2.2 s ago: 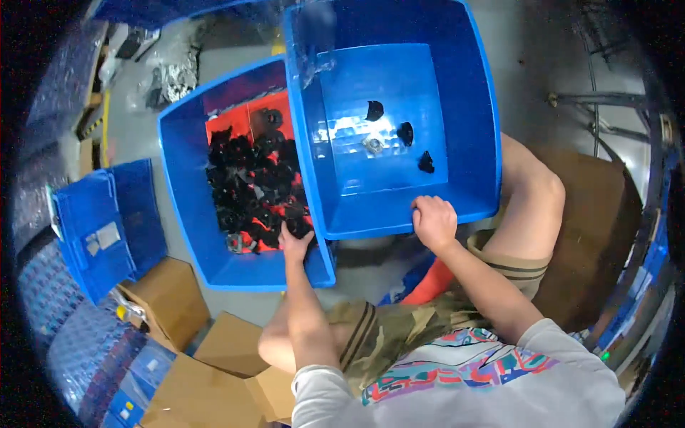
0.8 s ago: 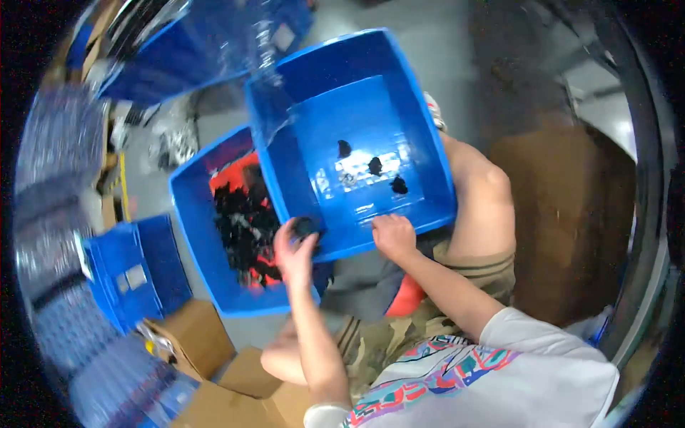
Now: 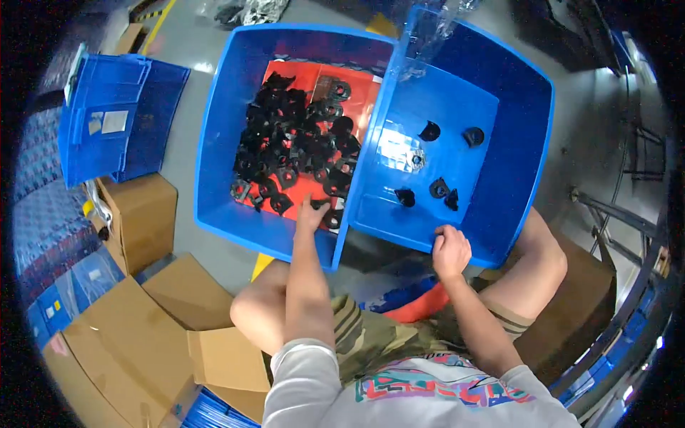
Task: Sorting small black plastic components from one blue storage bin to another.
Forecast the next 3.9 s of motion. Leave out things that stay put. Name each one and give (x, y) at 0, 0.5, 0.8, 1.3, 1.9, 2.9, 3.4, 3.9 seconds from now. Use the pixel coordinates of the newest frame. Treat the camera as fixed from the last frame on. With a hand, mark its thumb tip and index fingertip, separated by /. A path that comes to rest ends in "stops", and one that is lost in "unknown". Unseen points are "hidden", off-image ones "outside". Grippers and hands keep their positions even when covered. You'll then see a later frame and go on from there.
handful of black plastic components: (320, 204) (321, 213) (321, 185) (410, 177) (396, 181) stops
handful of black plastic components: hidden hidden hidden hidden (344, 162) (349, 137) (324, 143) (327, 150)
left hand: (327, 205)/(309, 192) (332, 214)/(324, 211) (336, 184)/(323, 176) (413, 188)/(403, 173) (349, 158)/(337, 155) (358, 145)/(350, 145) (334, 158)/(327, 143) (335, 158)/(328, 144)

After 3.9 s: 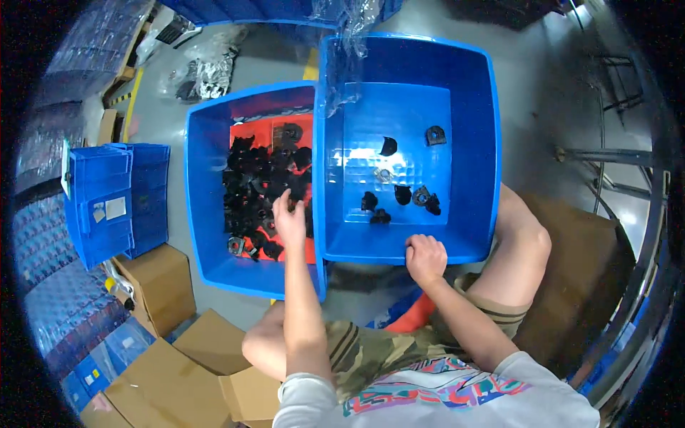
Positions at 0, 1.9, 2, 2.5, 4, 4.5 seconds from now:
handful of black plastic components: (293, 195) (293, 175) (261, 196) (393, 208) hidden hidden
left hand: (300, 201)/(290, 190) (299, 180)/(290, 176) (268, 199)/(260, 199) (321, 215)/(316, 203) (287, 221)/(274, 214) (293, 199)/(285, 196)
right hand: (413, 246)/(412, 247) (413, 251)/(415, 251) (407, 249)/(408, 250) (396, 241)/(396, 239) (393, 242)/(394, 241) (390, 247)/(392, 246)

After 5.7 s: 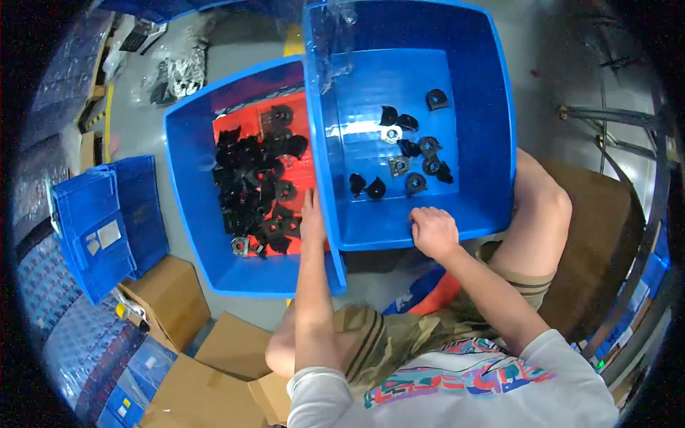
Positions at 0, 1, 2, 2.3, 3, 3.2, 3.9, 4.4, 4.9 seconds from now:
handful of black plastic components: (311, 199) (404, 186) hidden hidden hidden hidden hidden hidden hidden
handful of black plastic components: hidden hidden (314, 233) (301, 242) (415, 188) hidden hidden hidden hidden
handful of black plastic components: hidden hidden hidden hidden hidden hidden (299, 218) (378, 187) (423, 172)
left hand: (328, 209)/(315, 187) (387, 195)/(362, 174) (326, 243)/(318, 232) (318, 248)/(312, 241) (396, 203)/(382, 181) (310, 209)/(292, 199) (307, 231)/(291, 214) (382, 205)/(359, 177) (269, 221)/(261, 222)

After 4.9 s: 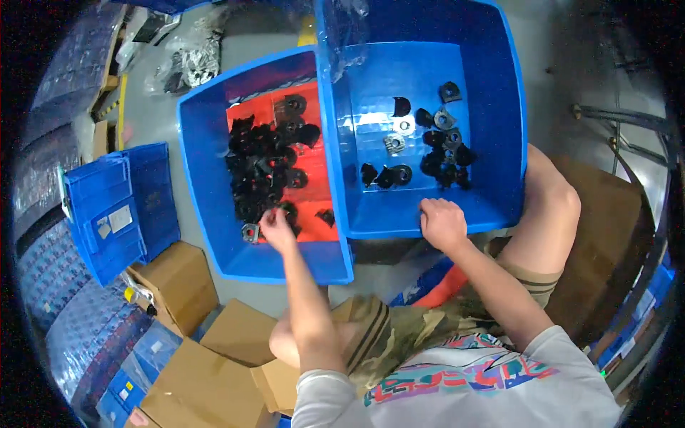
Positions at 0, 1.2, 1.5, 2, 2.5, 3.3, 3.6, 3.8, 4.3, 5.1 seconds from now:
handful of black plastic components: (287, 213) (310, 220) (315, 215) (338, 202) (379, 178) hidden hidden hidden hidden hidden
handful of black plastic components: hidden hidden hidden hidden hidden (298, 131) (286, 137) (276, 165) (390, 161) (379, 165)
left hand: (279, 208)/(272, 209) (311, 227)/(309, 226) (322, 219)/(316, 219) (319, 217)/(320, 217) (376, 188)/(361, 173) (302, 140)/(297, 128) (286, 141)/(283, 133) (254, 173)/(256, 159) (386, 157)/(390, 149) (371, 161)/(379, 157)

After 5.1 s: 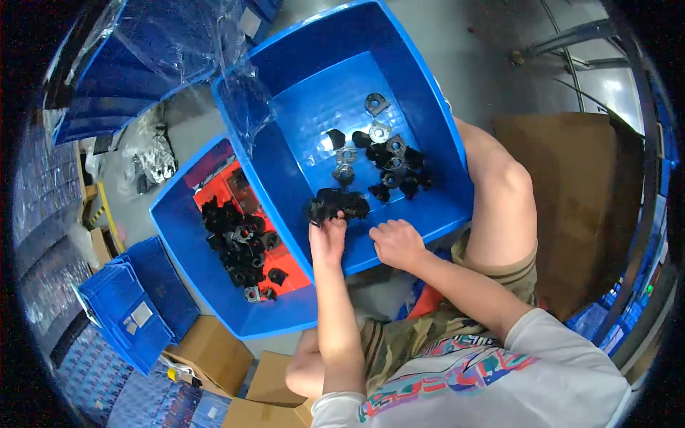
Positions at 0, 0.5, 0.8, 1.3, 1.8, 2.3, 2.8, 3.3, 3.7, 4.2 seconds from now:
handful of black plastic components: hidden (244, 244) (241, 225) (250, 234) hidden hidden hidden hidden hidden hidden
handful of black plastic components: hidden hidden hidden hidden hidden (266, 221) (283, 245) (244, 263) hidden hidden
left hand: (317, 207)/(325, 201) (254, 242)/(247, 240) (244, 224)/(240, 226) (254, 241)/(255, 239) (272, 234)/(261, 232) (274, 237)/(265, 220) (295, 249)/(278, 243) (254, 254)/(238, 254) (288, 220)/(279, 211) (269, 249)/(246, 239)

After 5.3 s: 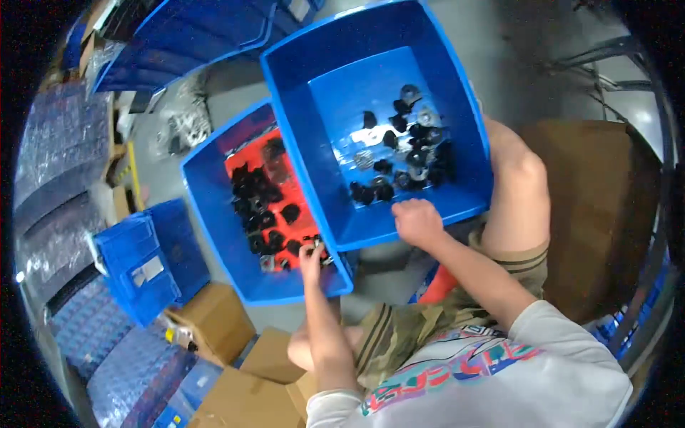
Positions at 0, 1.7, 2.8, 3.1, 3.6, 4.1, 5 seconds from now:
blue plastic storage bin: (375, 126) (372, 127) (333, 137) (377, 122) (371, 120) (364, 134) (368, 133)
handful of black plastic components: (317, 246) (281, 244) hidden hidden hidden hidden hidden
handful of black plastic components: hidden hidden hidden hidden (254, 250) (347, 198) hidden
small black plastic component: hidden hidden hidden hidden hidden (286, 250) (294, 217)
left hand: (321, 242)/(318, 244) (284, 243)/(284, 240) (329, 262)/(326, 261) (347, 243)/(345, 240) (255, 246)/(252, 245) (337, 195)/(333, 186) (299, 224)/(293, 229)
right hand: (401, 216)/(402, 216) (394, 219)/(396, 218) (391, 226)/(391, 225) (390, 223)/(393, 222) (379, 228)/(381, 225) (398, 220)/(400, 219) (396, 223)/(399, 223)

